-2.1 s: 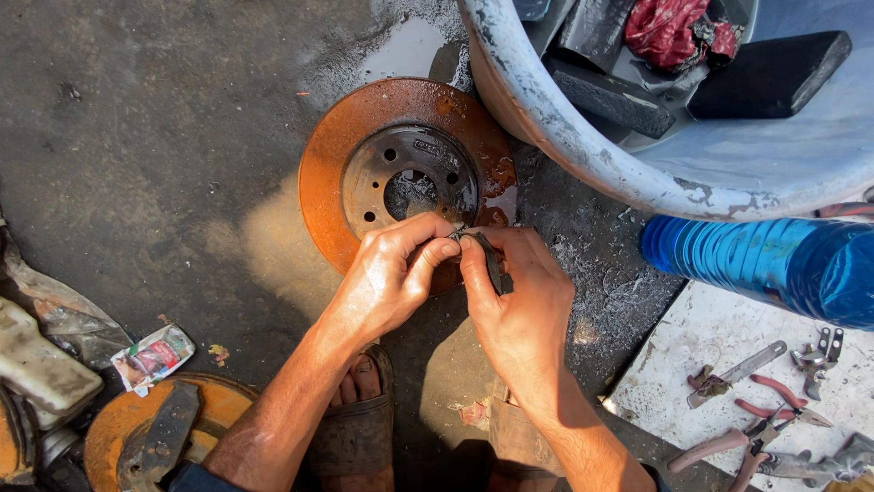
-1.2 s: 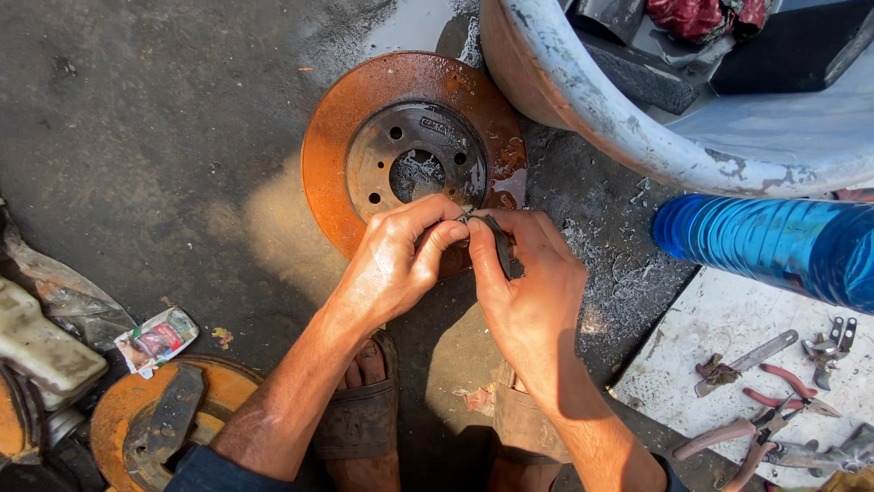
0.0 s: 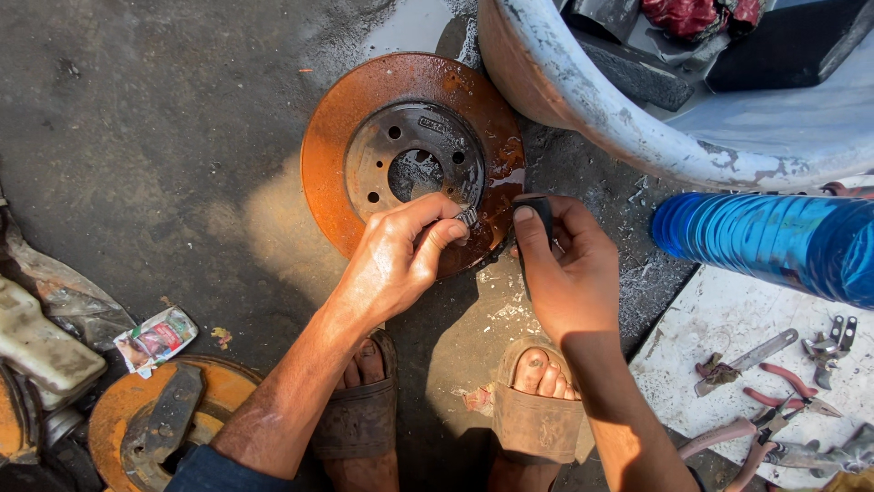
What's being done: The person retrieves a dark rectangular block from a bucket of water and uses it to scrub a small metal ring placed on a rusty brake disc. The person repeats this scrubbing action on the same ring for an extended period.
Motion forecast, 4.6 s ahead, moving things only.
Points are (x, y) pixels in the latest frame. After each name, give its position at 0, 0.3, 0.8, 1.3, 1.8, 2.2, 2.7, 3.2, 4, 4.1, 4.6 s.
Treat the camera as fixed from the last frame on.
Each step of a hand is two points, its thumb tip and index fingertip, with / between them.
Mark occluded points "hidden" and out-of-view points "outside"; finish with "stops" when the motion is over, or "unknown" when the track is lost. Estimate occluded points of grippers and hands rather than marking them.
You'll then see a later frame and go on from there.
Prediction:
dark rectangular abrasive block: (537, 230) (501, 229) (502, 240) (496, 232) (517, 250) (505, 243) (505, 238) (498, 230) (500, 236) (498, 226) (502, 236)
right hand: (520, 216)/(521, 207) (484, 218)/(493, 213) (478, 218)/(487, 219) (476, 213)/(486, 212) (494, 235)/(504, 234) (480, 228)/(484, 226) (484, 219)/(497, 221) (477, 210)/(489, 208) (480, 217)/(489, 216) (477, 209)/(485, 208) (480, 217)/(490, 217)

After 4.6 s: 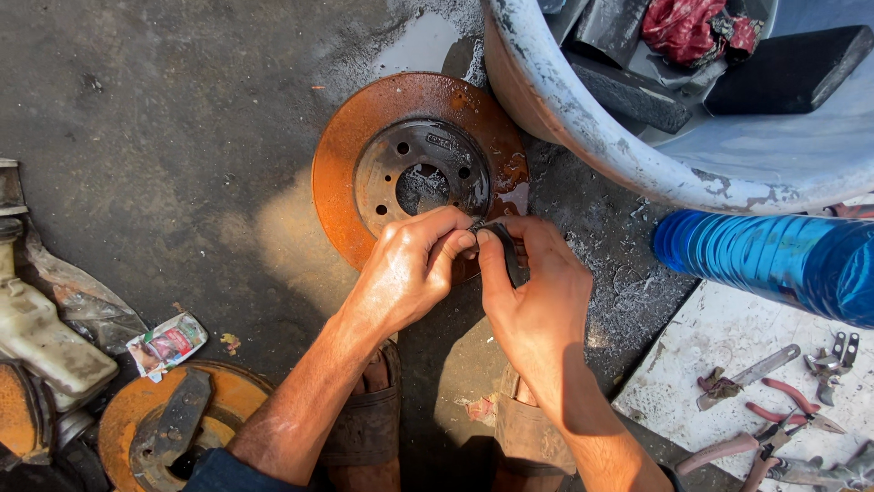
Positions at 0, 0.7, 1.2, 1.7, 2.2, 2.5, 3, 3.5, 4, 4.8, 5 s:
dark rectangular abrasive block: (507, 250) (507, 241) (507, 251) (508, 236) (514, 286) (502, 284) (508, 297) (508, 250) (505, 249) (505, 244) (511, 260)
left hand: (469, 231)/(469, 250) (470, 229)/(470, 250) (469, 228)/(470, 248) (469, 229)/(468, 250) (476, 249)/(474, 248) (492, 259)/(485, 254) (491, 259)/(478, 264) (468, 238)/(467, 258) stops
right hand: (485, 232)/(495, 231) (484, 219)/(490, 217) (485, 230)/(493, 231) (491, 223)/(497, 224) (504, 277)/(500, 241) (481, 286)/(491, 254) (498, 285)/(500, 272) (493, 240)/(497, 239) stops

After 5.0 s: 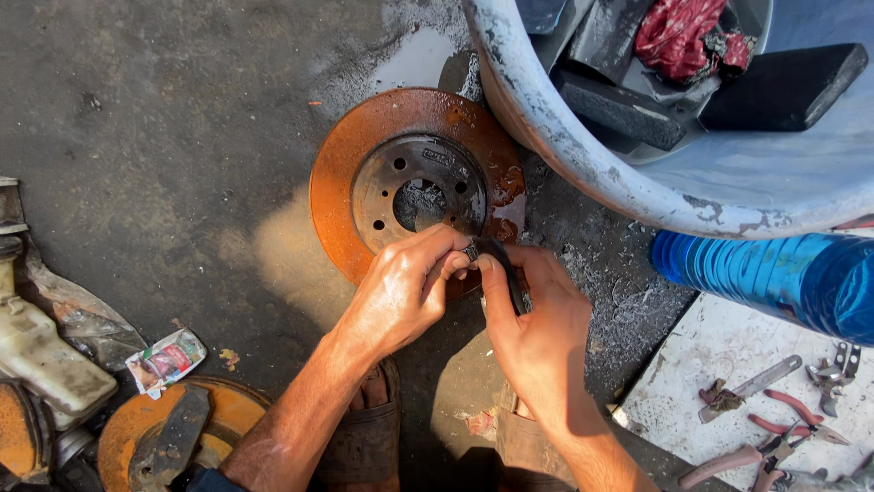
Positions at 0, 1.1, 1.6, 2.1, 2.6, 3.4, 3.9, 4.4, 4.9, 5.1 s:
dark rectangular abrasive block: (507, 272) (495, 245) (506, 275) (527, 266) (505, 264) (505, 270) (505, 272) (505, 284) (503, 271) (508, 302)
right hand: (488, 250)/(491, 251) (483, 233)/(486, 233) (484, 260)/(490, 260) (514, 258)/(522, 248) (491, 252)/(493, 249) (485, 255)/(492, 257) (491, 259)/(490, 258) (488, 268)/(490, 265) (487, 252)/(490, 248) (499, 293)/(500, 291)

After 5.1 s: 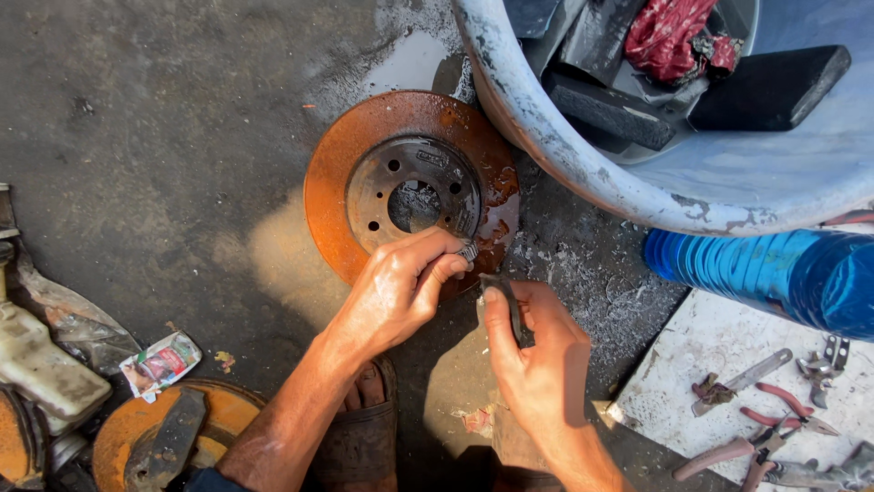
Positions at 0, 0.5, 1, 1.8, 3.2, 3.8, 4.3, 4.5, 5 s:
dark rectangular abrasive block: (507, 305) (506, 276) (503, 269) (498, 265) (507, 279) (509, 293) (499, 237) (529, 270) (500, 257)
right hand: (498, 295)/(499, 293) (491, 265)/(500, 263) (485, 253)/(493, 255) (482, 244)/(485, 244) (493, 268)/(497, 257) (494, 273)/(496, 262) (488, 224)/(492, 217) (524, 249)/(527, 239) (493, 260)/(513, 232)

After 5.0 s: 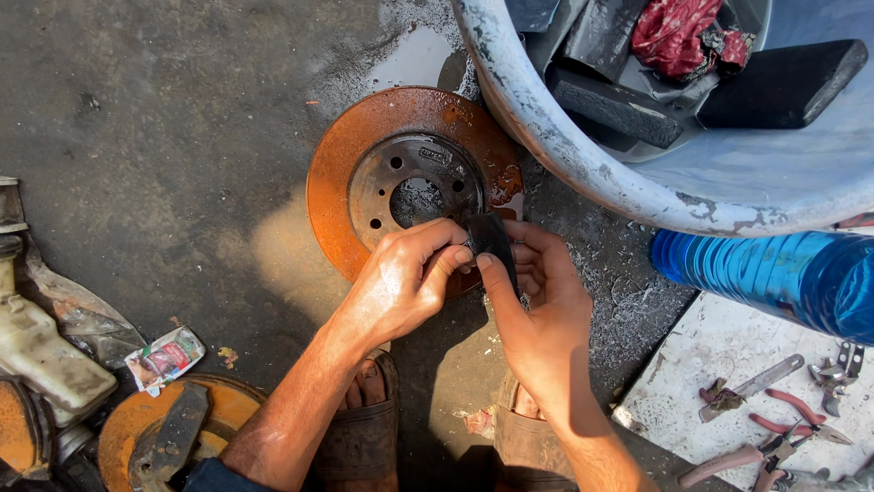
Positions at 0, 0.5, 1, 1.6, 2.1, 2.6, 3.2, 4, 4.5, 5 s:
dark rectangular abrasive block: (496, 253) (496, 255) (500, 262) (499, 266) (495, 258) (530, 222) (504, 262) (496, 276) (540, 281) (498, 251)
left hand: (467, 244)/(464, 265) (468, 242)/(464, 263) (465, 243)/(457, 266) (465, 245)/(459, 267) (467, 245)/(458, 268) (467, 244)/(462, 266) (468, 245)/(464, 265) (458, 246)/(439, 271) (462, 251)/(451, 271) (465, 248)/(463, 263)
right hand: (489, 256)/(510, 228) (482, 253)/(498, 248) (483, 244)/(491, 239) (482, 245)/(488, 245) (487, 238)/(486, 236) (512, 224)/(527, 218) (486, 245)/(494, 238) (490, 261)/(488, 255) (525, 279)/(535, 265) (488, 252)/(500, 241)

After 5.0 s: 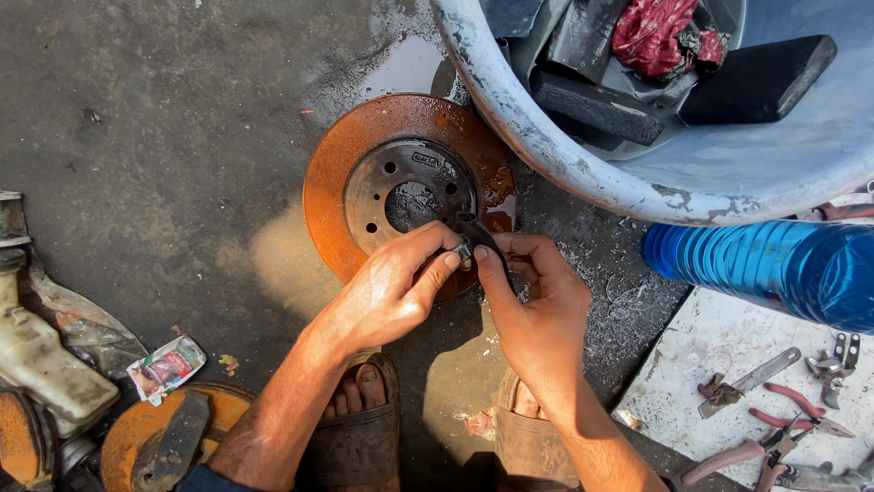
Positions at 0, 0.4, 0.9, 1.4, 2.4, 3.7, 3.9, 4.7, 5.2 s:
dark rectangular abrasive block: (492, 253) (496, 274) (492, 255) (496, 274) (492, 269) (496, 280) (503, 276) (497, 259) (503, 270)

